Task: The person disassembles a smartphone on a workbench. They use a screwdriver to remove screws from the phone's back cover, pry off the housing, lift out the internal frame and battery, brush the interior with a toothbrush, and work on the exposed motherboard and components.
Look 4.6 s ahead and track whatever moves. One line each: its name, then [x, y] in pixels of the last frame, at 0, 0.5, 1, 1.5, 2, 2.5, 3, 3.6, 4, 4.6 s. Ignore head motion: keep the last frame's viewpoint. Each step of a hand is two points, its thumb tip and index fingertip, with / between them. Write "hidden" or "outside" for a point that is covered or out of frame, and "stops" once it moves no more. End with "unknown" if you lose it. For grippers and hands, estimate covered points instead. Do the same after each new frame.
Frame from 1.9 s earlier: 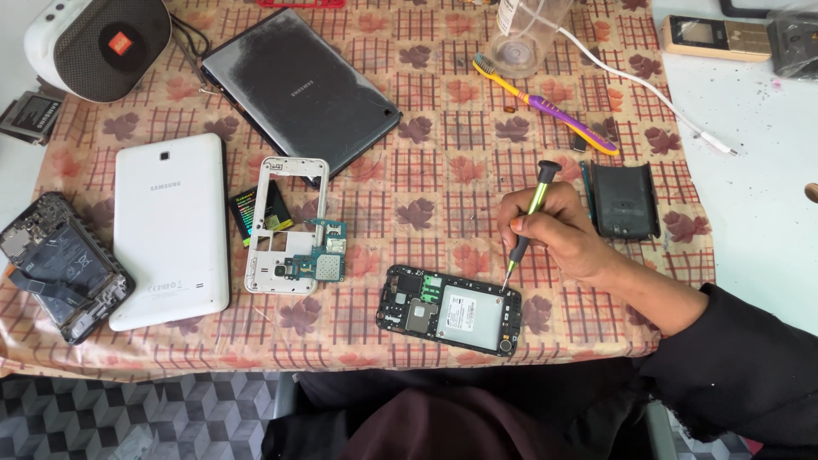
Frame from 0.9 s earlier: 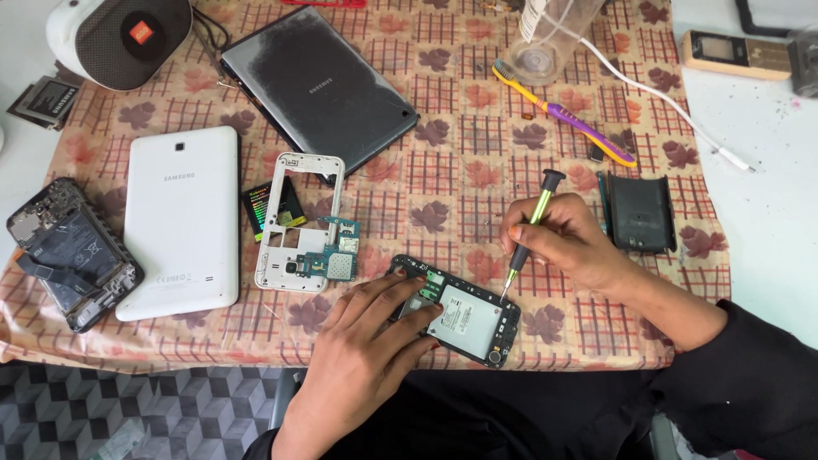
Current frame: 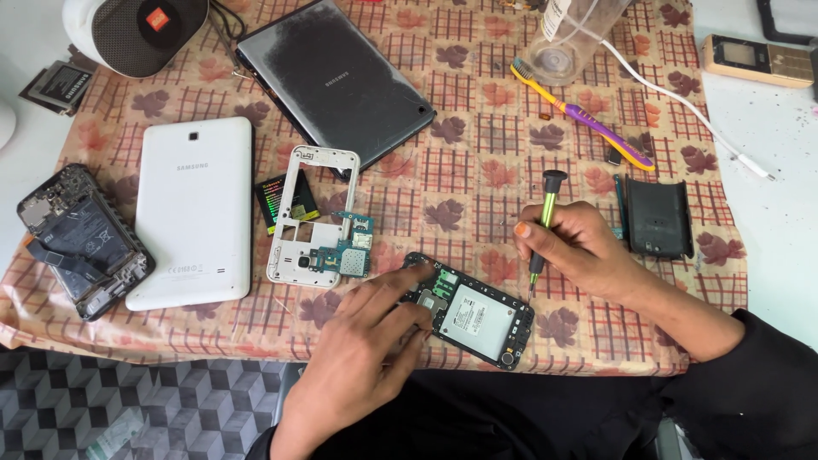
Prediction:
green and black screwdriver: [544, 227] [495, 232] [510, 228] [538, 195] [509, 243] [514, 249] [505, 252] [492, 279] [492, 278] [510, 254]
black phone chassis with silver battery bay: [465, 310] [474, 300] [473, 300] [478, 296] [478, 296] [480, 296] stops
teal motherboard: [348, 252] [348, 252] [348, 252] [354, 254] [450, 302] [459, 296] [451, 301] stops
white phone midframe: [313, 217] [313, 217] [313, 217] [320, 215] [325, 235] stops
left hand: [421, 339]/[421, 322] [471, 337]/[416, 282] [446, 334]/[408, 267] [370, 278]/[339, 237] [443, 324]/[431, 307] [417, 339]/[409, 275] [428, 336]/[421, 271] [419, 335]/[418, 323] [419, 335]/[418, 323] [412, 336]/[416, 322]
right hand: [523, 234]/[518, 252] [475, 250]/[460, 233] [484, 246]/[482, 247] [515, 202]/[500, 191] [484, 297]/[472, 250] [483, 277]/[478, 250] [481, 274]/[467, 250] [474, 351]/[453, 288] [470, 344]/[455, 284] [480, 273]/[469, 257]

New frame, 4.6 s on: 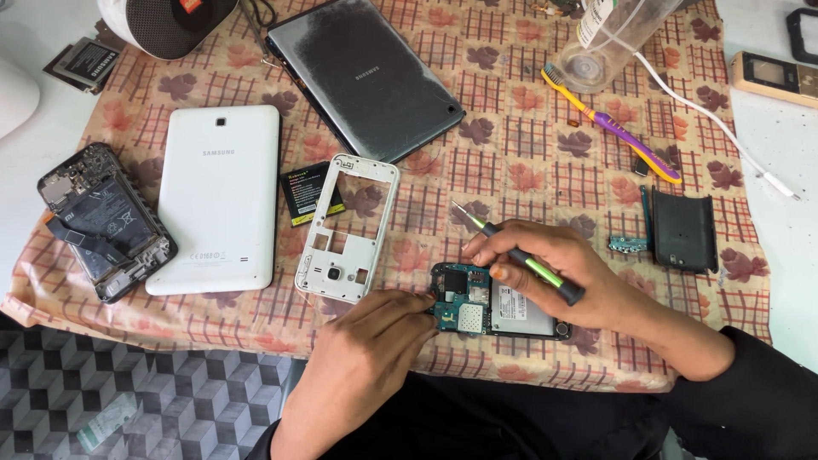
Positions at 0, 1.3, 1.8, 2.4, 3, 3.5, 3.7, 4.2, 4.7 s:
green and black screwdriver: [525, 259] [522, 266] [672, 204] [634, 227] [650, 327] [592, 398] [599, 412] [569, 390] [548, 386]
black phone chassis with silver battery bay: [500, 302] [497, 304] [499, 304] [484, 308] [489, 309] stops
teal motherboard: [464, 309] [464, 311] [466, 311] [448, 305] [462, 294] stops
L-shaped teal circuit board: [636, 240] [636, 240] [628, 245] [620, 249] [584, 285] [553, 316] [564, 319] [552, 311] [551, 311]
left hand: [424, 336]/[429, 323] [419, 318]/[411, 297] [455, 339]/[448, 286] [428, 328]/[424, 263] [474, 345]/[464, 285] [469, 341]/[461, 293] stops
right hand: [494, 277]/[484, 260] [484, 275]/[470, 261] [624, 241]/[625, 197] [601, 270]/[598, 218] [616, 317]/[623, 303] [551, 365]/[560, 383] [554, 366]/[561, 384] [541, 368]/[540, 382] [539, 396]/[533, 389]

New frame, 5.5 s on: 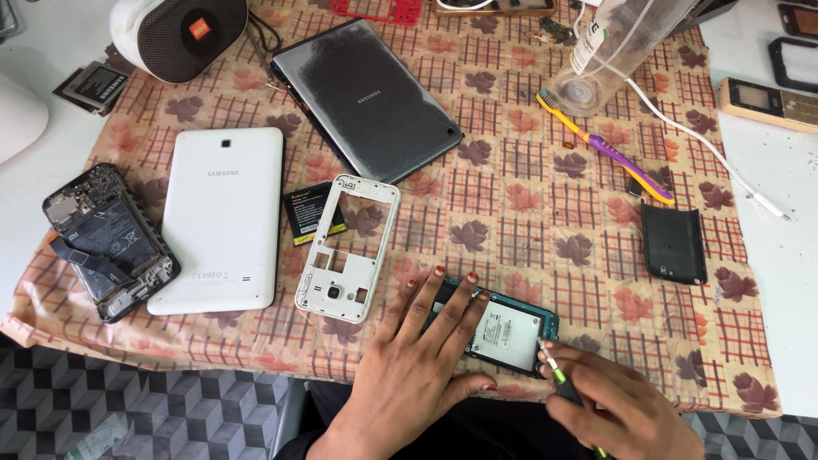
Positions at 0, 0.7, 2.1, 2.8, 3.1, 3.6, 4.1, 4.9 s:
green and black screwdriver: [571, 396] [575, 358] [609, 404] [560, 365] [553, 368] [602, 284] [624, 284] [624, 284]
black phone chassis with silver battery bay: [489, 326] [487, 326] [487, 325] [491, 330] [487, 327] [486, 347] [492, 367] [524, 354]
white phone midframe: [348, 249] [351, 247] [504, 413] [488, 326] [486, 324] [486, 345] [491, 363] [523, 351]
black phone back cover: [674, 243] [674, 243] [674, 243] [674, 243] [674, 243] [694, 246] stops
left hand: [496, 388]/[479, 294] [406, 318]/[386, 266] [445, 445]/[439, 382] [432, 358]/[447, 313] [438, 361]/[446, 315] [447, 388]/[436, 336] [433, 391]/[439, 355] [440, 348]/[460, 334]
right hand: [558, 406]/[554, 394] [528, 383]/[549, 340] [567, 416]/[555, 371] [511, 376]/[554, 337] [518, 381]/[532, 335] [614, 319]/[591, 261] [535, 396]/[520, 382] [582, 357]/[584, 341]

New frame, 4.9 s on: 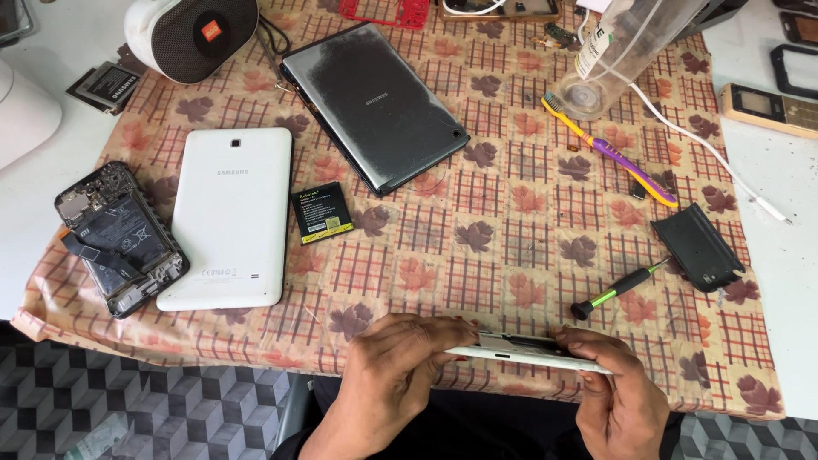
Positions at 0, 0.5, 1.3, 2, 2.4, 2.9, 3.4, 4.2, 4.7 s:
black phone chassis with silver battery bay: [527, 355] [526, 357] [512, 345] [512, 342] [508, 345] [490, 330] [474, 320] [476, 314] [477, 313]
white phone midframe: [527, 351] [527, 354] [513, 341] [512, 339] [508, 342] [488, 328] [471, 318] [473, 311] [474, 310]
black and yellow phone battery: [322, 212] [322, 212] [322, 212] [322, 212] [322, 212] [322, 212] [322, 212] [347, 257] [355, 267]
left hand: [444, 348]/[464, 334] [444, 349]/[457, 339] [422, 339]/[444, 307] [420, 337]/[445, 295] [409, 335]/[439, 302] [445, 383]/[447, 298] [468, 355]/[456, 299] [370, 291]/[351, 263] [381, 280]/[329, 232]
right hand: [584, 359]/[586, 343] [593, 362]/[580, 340] [575, 362]/[576, 329] [570, 350]/[573, 332] [566, 358]/[570, 334] [568, 350]/[551, 325] [521, 394]/[540, 329] [527, 365]/[541, 328] [529, 364]/[542, 327]

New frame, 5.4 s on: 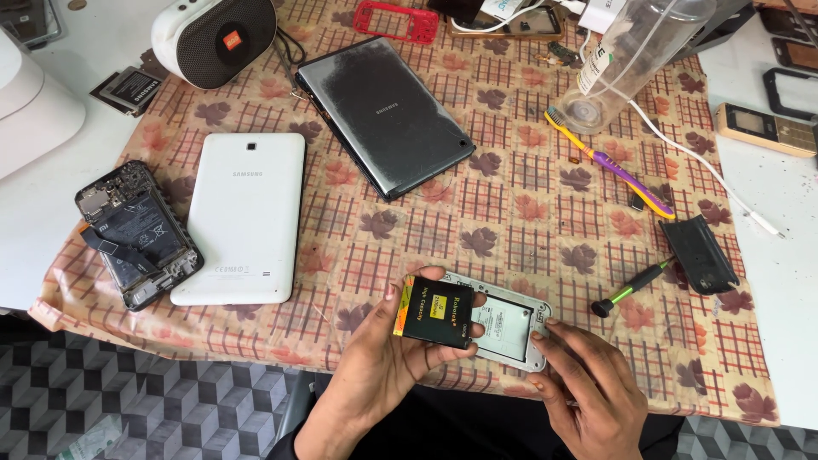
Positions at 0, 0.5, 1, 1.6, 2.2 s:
black and yellow phone battery: [435, 312] [434, 329] [516, 401] [515, 331] [505, 328]
left hand: [391, 285]/[444, 276] [396, 302]/[455, 285] [506, 411]/[507, 362] [468, 358]/[448, 293] [473, 359]/[451, 299]
right hand: [528, 373]/[540, 339] [540, 375]/[552, 342] [497, 427]/[510, 414] [520, 370]/[516, 348] [522, 376]/[497, 350]

